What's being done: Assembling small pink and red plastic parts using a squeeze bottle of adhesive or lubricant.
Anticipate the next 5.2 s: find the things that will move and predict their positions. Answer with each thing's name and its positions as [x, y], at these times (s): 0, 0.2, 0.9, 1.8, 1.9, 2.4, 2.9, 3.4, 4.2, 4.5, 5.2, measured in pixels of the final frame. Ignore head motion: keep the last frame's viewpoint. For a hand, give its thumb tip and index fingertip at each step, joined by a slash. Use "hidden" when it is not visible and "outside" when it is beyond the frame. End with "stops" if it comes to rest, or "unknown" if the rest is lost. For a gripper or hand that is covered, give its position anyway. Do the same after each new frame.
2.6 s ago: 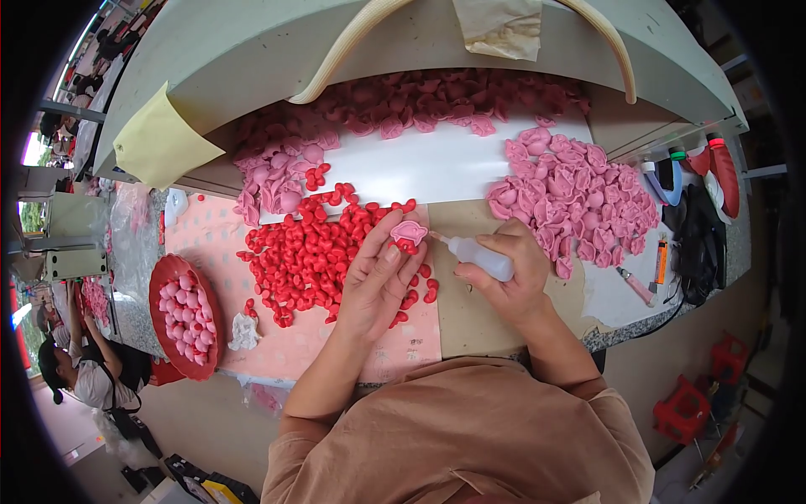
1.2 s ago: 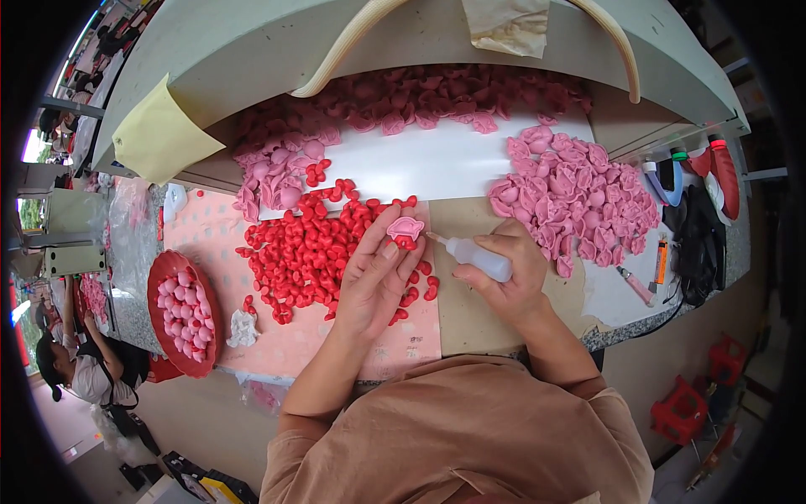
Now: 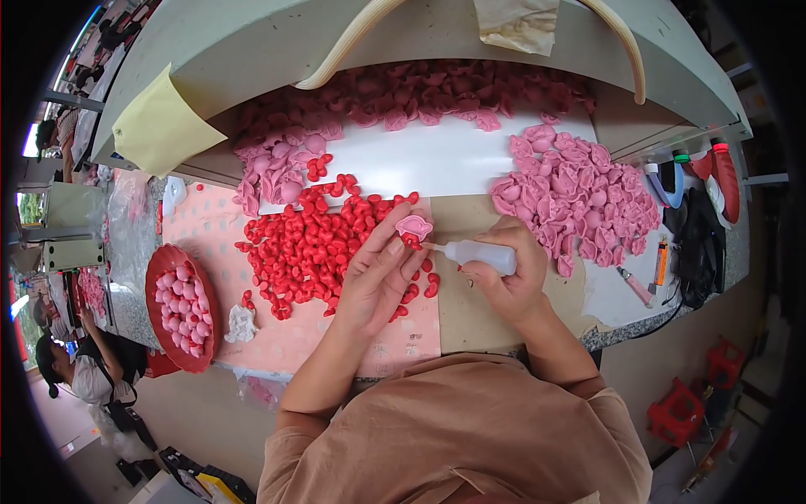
translucent squeeze bottle: [481, 256] [478, 257] [549, 214] [478, 228] [480, 229] [499, 224] [476, 256] [482, 245] [473, 260] [465, 260] [473, 249]
pink plastic shell with red feet: [413, 229] [413, 229] [377, 225] [398, 223] [398, 224] [398, 227] [423, 247] [432, 253] [425, 259] stops
pink plastic half shell: hidden hidden hidden [457, 219] [460, 218] [465, 216] [435, 243] [441, 247] [432, 258] [425, 254] [427, 254]
left hand: [396, 244]/[404, 207] [398, 244]/[406, 208] [340, 226]/[377, 202] [368, 229]/[392, 201] [369, 229]/[393, 203] [371, 229]/[396, 207] [402, 242]/[423, 220] [414, 251]/[427, 234] [430, 271]/[430, 250] [407, 263]/[406, 248] [402, 266]/[405, 250]
right hand: [464, 268]/[482, 241] [457, 268]/[479, 241] [524, 210]/[536, 202] [464, 230]/[465, 206] [464, 232]/[467, 208] [469, 233]/[470, 209] [439, 264]/[435, 231] [450, 260]/[443, 227] [436, 274]/[436, 238] [426, 272]/[426, 240] [442, 260]/[439, 238]

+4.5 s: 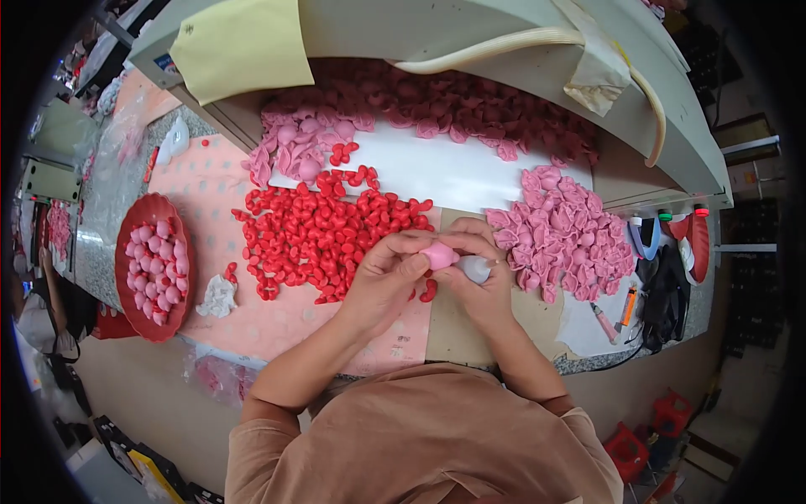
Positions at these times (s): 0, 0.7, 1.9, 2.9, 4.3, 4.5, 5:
left hand: [421, 260]/[424, 246] [417, 263]/[424, 247] [416, 262]/[423, 243] [436, 268]/[423, 227] [422, 255]/[428, 233] [420, 260]/[424, 233] [415, 264]/[421, 239]
right hand: [435, 273]/[443, 242] [452, 264]/[451, 244] [450, 266]/[449, 238] [452, 258]/[441, 227] [439, 270]/[448, 237] [439, 275]/[446, 241] [444, 266]/[446, 238]

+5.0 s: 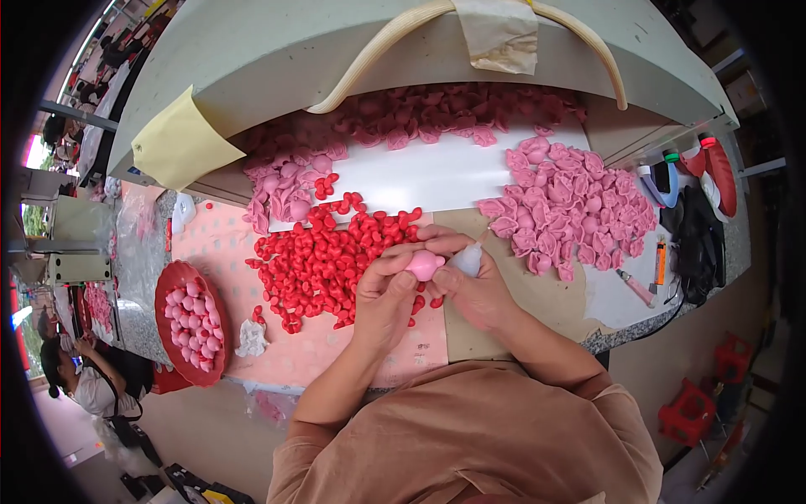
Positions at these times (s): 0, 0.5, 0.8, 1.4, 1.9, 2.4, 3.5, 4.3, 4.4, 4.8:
translucent squeeze bottle: [465, 262] [465, 266] [469, 268] [472, 272] [509, 261] [543, 244] [452, 211] [460, 237] [466, 234] [472, 240]
pink plastic half shell: hidden hidden hidden hidden hidden hidden [360, 219] [394, 243] stops
small red plastic feet piece: hidden hidden hidden hidden hidden hidden [424, 204] [431, 234] [435, 234] [443, 240]
left hand: [407, 279]/[406, 255] [396, 281]/[401, 257] [399, 281]/[404, 263] [392, 269]/[393, 254] [195, 299]/[183, 291] [405, 180]/[399, 161] [351, 234]/[354, 205] [378, 239]/[388, 227] [379, 240]/[387, 227] [386, 242]/[385, 235]
right hand: [437, 274]/[431, 247] [438, 274]/[433, 257] [440, 275]/[437, 258] [451, 272]/[432, 245] [508, 262]/[476, 213] [544, 230]/[515, 203] [432, 219]/[427, 205] [429, 240]/[426, 222] [435, 240]/[432, 220] [437, 246]/[437, 222]

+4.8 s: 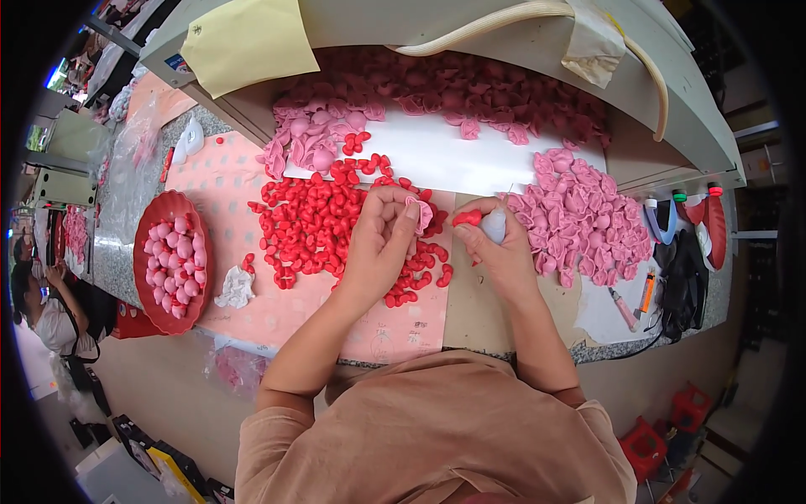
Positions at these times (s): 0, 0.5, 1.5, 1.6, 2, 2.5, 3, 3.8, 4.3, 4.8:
translucent squeeze bottle: [495, 226] [475, 236] [472, 234] [470, 234] [480, 236] [474, 244] [474, 248] [472, 235] [482, 244] [482, 235]
pink plastic half shell: [419, 214] [431, 222] [444, 226] [445, 226] [450, 228] [440, 236] [442, 243] [438, 230] [409, 201] [420, 201]
small red plastic feet piece: [467, 219] [446, 230] [453, 232] [451, 233] [464, 232] [453, 241] [453, 246] [451, 233] [414, 205] [418, 192]
left hand: [411, 209]/[411, 202] [425, 224]/[425, 211] [435, 229]/[450, 220] [435, 226]/[448, 214] [439, 233]/[441, 202] [437, 241]/[420, 238] [432, 247]/[421, 248] [428, 243]/[422, 226] [390, 212]/[406, 182] [392, 198]/[423, 198]
right hand: [460, 224]/[464, 201] [442, 246]/[438, 214] [443, 240]/[440, 230] [443, 240]/[440, 231] [450, 240]/[446, 230] [441, 252]/[438, 234] [440, 259]/[441, 245] [444, 239]/[438, 230] [473, 230]/[440, 227] [456, 230]/[450, 194]

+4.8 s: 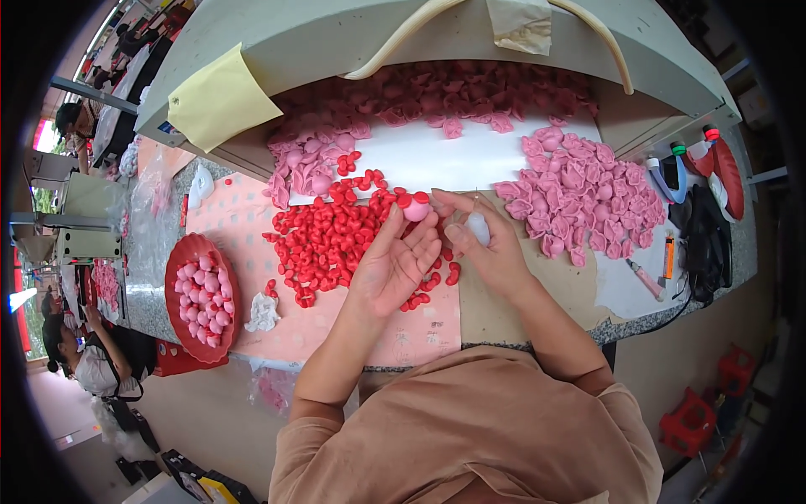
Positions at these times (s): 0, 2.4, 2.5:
pink plastic half shell: [416, 208] [432, 233] [432, 233]
small red plastic feet piece: [412, 199] [419, 234] [419, 234]
left hand: [388, 210]/[418, 204] [405, 220]/[434, 213] [405, 220]/[434, 213]
right hand: [451, 229]/[440, 196] [479, 232]/[493, 217] [479, 232]/[493, 217]

